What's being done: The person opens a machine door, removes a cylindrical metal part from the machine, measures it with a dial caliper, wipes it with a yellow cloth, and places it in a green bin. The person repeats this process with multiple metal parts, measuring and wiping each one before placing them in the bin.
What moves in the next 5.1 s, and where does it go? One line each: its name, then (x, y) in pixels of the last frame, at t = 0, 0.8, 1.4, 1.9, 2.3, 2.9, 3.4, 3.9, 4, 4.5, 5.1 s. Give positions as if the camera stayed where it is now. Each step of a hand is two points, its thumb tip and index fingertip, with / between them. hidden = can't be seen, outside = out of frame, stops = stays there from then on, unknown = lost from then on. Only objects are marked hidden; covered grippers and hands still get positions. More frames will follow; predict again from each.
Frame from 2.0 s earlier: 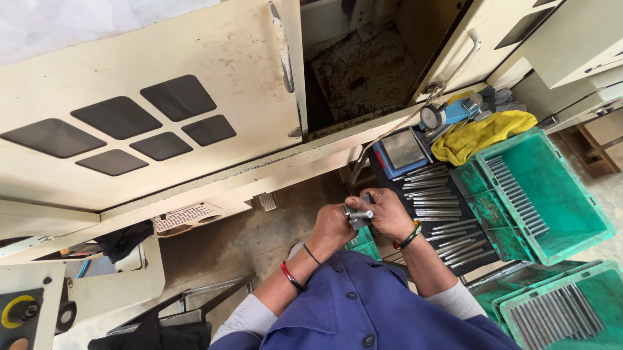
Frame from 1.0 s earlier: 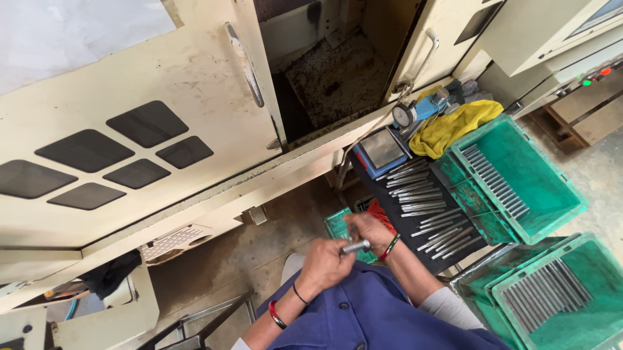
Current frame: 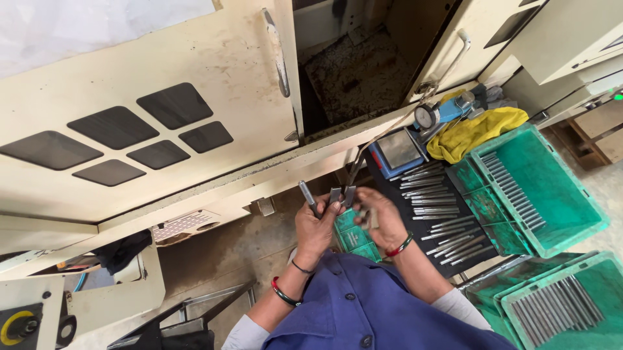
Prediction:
shiny machined steel rod: (309, 198) (357, 204) (355, 212) (360, 220) (373, 244) (362, 230) (357, 212) (366, 219) (366, 219) (402, 164) (402, 154)
flat dark snap gauge: (343, 197) (364, 206) (355, 216) (357, 225) (368, 239) (428, 216) (471, 221) stops
small steel snap gauge: (371, 219) hidden hidden hidden hidden (419, 228) (431, 228) (443, 228) stops
left hand: (336, 202)/(324, 212) (352, 214)/(350, 202) (346, 223)/(342, 209) (352, 230)/(350, 218) (382, 257)/(363, 254) (369, 238)/(352, 246) (362, 231)/(360, 222) (352, 238)/(347, 232) (356, 235)/(353, 229) (397, 165)/(399, 165) (398, 159)/(401, 156)
right hand: (365, 197)/(361, 195) (372, 186)/(360, 203) (362, 193)/(349, 213) (359, 197)/(350, 222) (364, 222)/(361, 238) (443, 207)/(432, 205) (431, 203)/(429, 202) (362, 220)/(361, 214) (365, 218)/(365, 214) (396, 161)/(401, 156) (398, 151)/(405, 142)

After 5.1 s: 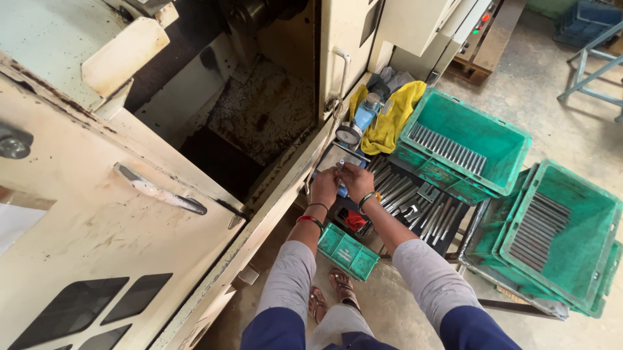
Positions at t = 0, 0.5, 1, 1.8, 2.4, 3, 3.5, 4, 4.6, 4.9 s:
shiny machined steel rod: (340, 168) (341, 167) (341, 162) (341, 159) (341, 157) (352, 177) (451, 130) (418, 143) hidden hidden
left hand: (339, 174)/(339, 170) (339, 172)/(338, 169) (340, 168)/(340, 165) (341, 164)/(341, 162) (342, 161)/(341, 159) (354, 178)/(355, 174) (428, 136)/(433, 132) (422, 134)/(425, 131) (417, 137)/(427, 131) (422, 149)/(421, 145)
right hand: (335, 169)/(336, 157) (338, 171)/(338, 161) (339, 166)/(340, 157) (340, 161)/(343, 153) (340, 160)/(343, 154) (351, 181)/(352, 175) (438, 132)/(444, 127) (405, 143)/(410, 142) (423, 128)/(424, 122) (429, 144)/(429, 140)

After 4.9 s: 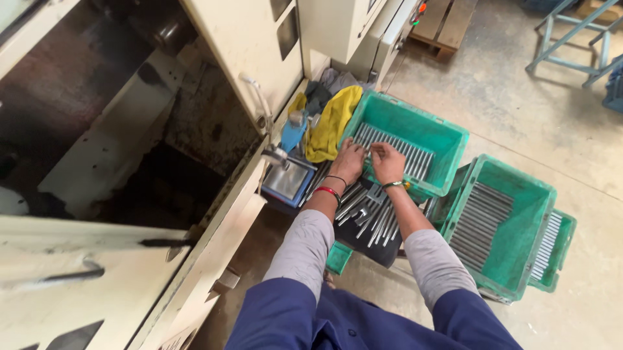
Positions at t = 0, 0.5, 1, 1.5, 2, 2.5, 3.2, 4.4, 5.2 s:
dull gray steel rod: hidden hidden hidden hidden (324, 158) (309, 199) (281, 271) (263, 254) (249, 299)
yellow cloth: (332, 123) (332, 123) (332, 123) (332, 123) (326, 123) (293, 247) (290, 248) (241, 283) (211, 303)
left hand: (366, 152)/(366, 147) (328, 189)/(330, 183) (282, 265)/(281, 259) (283, 262)/(281, 256) (274, 268)/(272, 262) (293, 257)/(279, 236) (260, 255)/(271, 249) (246, 274)/(244, 261) (221, 318)/(197, 306)
right hand: (371, 147)/(372, 143) (346, 197)/(362, 182) (338, 202)/(353, 207) (338, 182)/(340, 186) (321, 131)/(322, 133) (310, 243)/(302, 233) (268, 274)/(261, 262) (242, 256)/(243, 266) (211, 295)/(195, 290)

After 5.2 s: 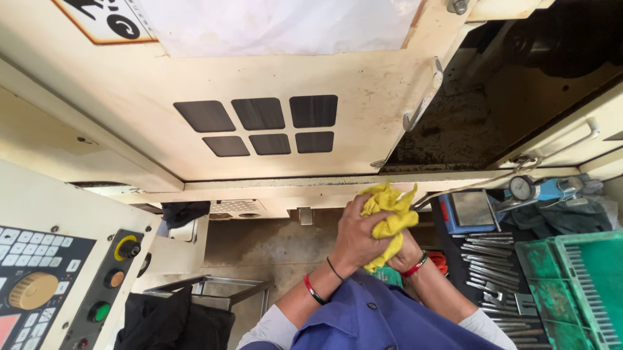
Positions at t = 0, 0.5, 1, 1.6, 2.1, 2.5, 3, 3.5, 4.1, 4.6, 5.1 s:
dull gray steel rod: (388, 247) (365, 255) (412, 245) (445, 253) (434, 258) (387, 264) (395, 255) (399, 251) (398, 247) hidden hidden
yellow cloth: (389, 220) (354, 213) (326, 205) (397, 216) (391, 214) (350, 192) (360, 131) (370, 89) (360, 151) (425, 224) outside
left hand: (395, 235)/(394, 211) (343, 193)/(350, 197) (305, 194)/(310, 180) (404, 260)/(418, 244) (396, 237)/(403, 214) (356, 183)/(348, 171) (377, 150)/(377, 143) (391, 101)/(389, 103) (374, 161)/(379, 157) (426, 219)/(419, 189) (435, 105)/(424, 105)
right hand: (381, 216)/(367, 202) (358, 221)/(346, 217) (425, 199)/(399, 178) (435, 204)/(410, 160) (414, 212)/(386, 189) (390, 236)/(375, 219) (405, 224)/(396, 217) (408, 220)/(400, 213) (403, 212)/(397, 203) (417, 236)/(440, 211) (613, 241)/outside

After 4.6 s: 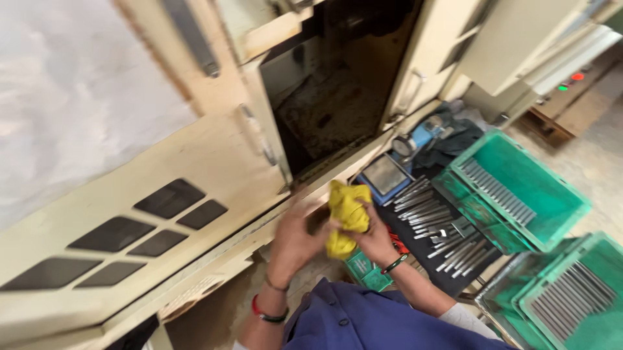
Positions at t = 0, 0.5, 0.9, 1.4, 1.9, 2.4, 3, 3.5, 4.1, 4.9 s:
dull gray steel rod: hidden hidden hidden hidden hidden (325, 245) (297, 160) (300, 154) (295, 161) (296, 163)
yellow cloth: (348, 217) (516, 146) (462, 135) (454, 142) (444, 156) stops
left hand: (337, 224)/(318, 200) (280, 128)/(272, 132) (282, 128)/(274, 136) (280, 127)/(274, 140) (279, 125)/(272, 141) (286, 129)/(276, 136) (295, 144)/(284, 130) (281, 138)/(302, 135) (292, 141)/(299, 130) (288, 137)/(296, 138)
right hand: (346, 233)/(353, 199) (482, 148)/(535, 145) (428, 154)/(442, 139) (435, 158)/(431, 150) (410, 199)/(417, 202) (312, 223)/(317, 230) (275, 147)/(264, 139) (285, 145)/(274, 148) (287, 146)/(280, 159) (286, 146)/(283, 161)

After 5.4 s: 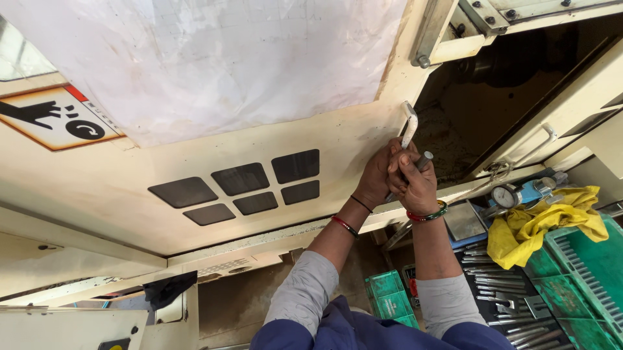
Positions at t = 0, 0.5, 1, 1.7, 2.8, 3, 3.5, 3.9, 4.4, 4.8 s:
left hand: (406, 158)/(402, 157) (398, 151)/(405, 156) (403, 159)/(403, 156) (401, 153)/(403, 156) (383, 141)/(394, 150) (386, 146)/(397, 151) (380, 145)/(395, 149) (380, 144)/(395, 150) (388, 149)/(398, 150) (382, 144)/(397, 150)

